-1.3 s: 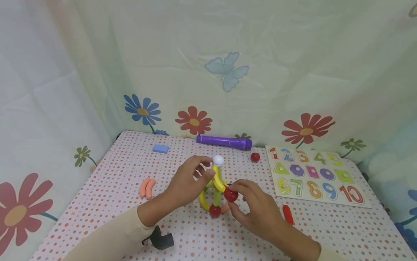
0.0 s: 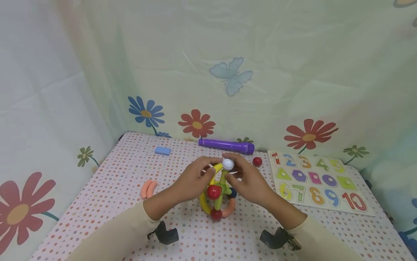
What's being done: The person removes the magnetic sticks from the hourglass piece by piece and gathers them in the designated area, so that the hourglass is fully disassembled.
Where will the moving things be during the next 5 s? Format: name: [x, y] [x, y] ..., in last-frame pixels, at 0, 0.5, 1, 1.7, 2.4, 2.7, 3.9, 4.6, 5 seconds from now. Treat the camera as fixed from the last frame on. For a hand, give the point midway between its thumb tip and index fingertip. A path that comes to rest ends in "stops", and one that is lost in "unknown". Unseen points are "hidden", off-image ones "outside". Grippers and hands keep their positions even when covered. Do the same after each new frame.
white magnetic ball: [227, 164] [233, 165] [235, 166] [236, 167] [241, 166] [250, 161] [268, 159] [267, 162] [267, 163]
left hand: [227, 165] [228, 175] [227, 182] stops
right hand: [233, 166] [238, 167] [240, 168] [242, 169] [246, 167] [256, 163] [279, 160] [277, 162] [276, 157]

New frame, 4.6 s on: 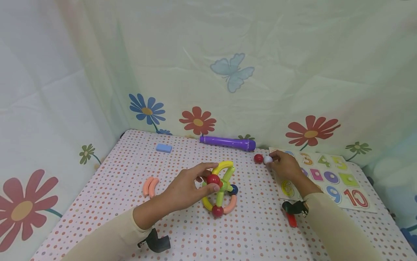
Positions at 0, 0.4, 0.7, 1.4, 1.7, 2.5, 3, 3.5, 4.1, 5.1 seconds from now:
yellow curved magnetic stick: [222, 165] [222, 166] [222, 165] [218, 165] [217, 165] [214, 168] [205, 169] [190, 178] [178, 188] [170, 186]
left hand: [227, 177] [228, 177] [227, 177] [229, 180] [226, 178] [222, 180] [214, 181] [200, 188] [187, 198] [184, 186]
right hand: [279, 159] [277, 154] [265, 158] [224, 191] [223, 190] [225, 191] stops

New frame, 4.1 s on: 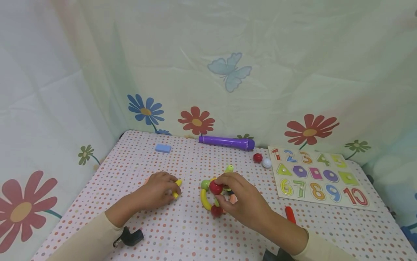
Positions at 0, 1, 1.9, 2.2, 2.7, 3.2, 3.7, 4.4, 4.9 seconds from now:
yellow curved magnetic stick: [177, 188] [169, 186] [157, 188] stops
red magnetic ball: [216, 187] [216, 187] [216, 187] [216, 187] [216, 187] [217, 188] [219, 188] [250, 167] [259, 159]
left hand: [186, 197] [183, 186] [171, 187] [188, 183] [221, 184] [229, 187] stops
right hand: [226, 191] [226, 191] [225, 191] [225, 191] [226, 192] [226, 191] [229, 189] [259, 170] [268, 161]

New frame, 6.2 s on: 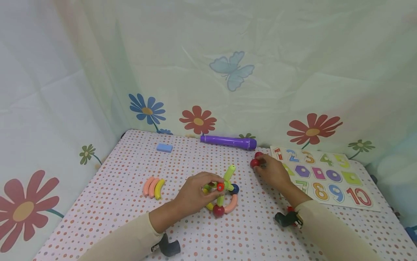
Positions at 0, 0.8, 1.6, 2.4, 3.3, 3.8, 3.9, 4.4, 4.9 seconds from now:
light green straight magnetic stick: [229, 173] [229, 173] [229, 173] [239, 172] [282, 185] [302, 205] [303, 209] [301, 216] [301, 216]
right hand: [266, 163] [252, 163] [237, 174] [247, 174] [287, 187] [306, 207] [308, 211] [305, 219] [305, 215]

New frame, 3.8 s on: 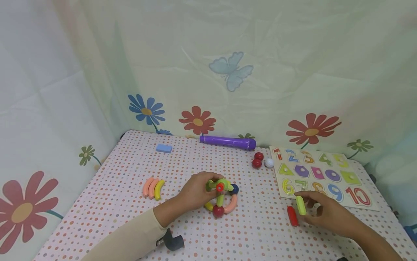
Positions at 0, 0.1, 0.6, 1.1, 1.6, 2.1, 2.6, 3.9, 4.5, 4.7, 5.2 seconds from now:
light green straight magnetic stick: [301, 205] [303, 209] [300, 216] stops
red straight magnetic stick: [220, 187] [220, 187] [220, 187] [220, 187] [220, 187] [220, 187] [220, 188] [240, 176] [261, 181] [266, 187] [279, 207]
right hand: [305, 206] [307, 211] [304, 219] [305, 215] [278, 190] [245, 187] [231, 188] [246, 175] [266, 181] [271, 189] [284, 211]

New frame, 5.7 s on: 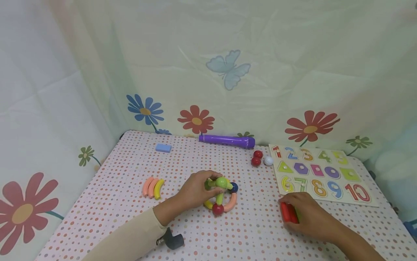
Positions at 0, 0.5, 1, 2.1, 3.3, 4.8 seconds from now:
light green magnetic ball: [221, 183] [221, 183] [221, 183] [220, 184] [223, 180] [245, 152]
left hand: [232, 184] [232, 185] [231, 184] [230, 199] [228, 200] [226, 200]
right hand: [290, 216] [289, 217] [267, 196] [228, 185] [230, 181] [254, 152]

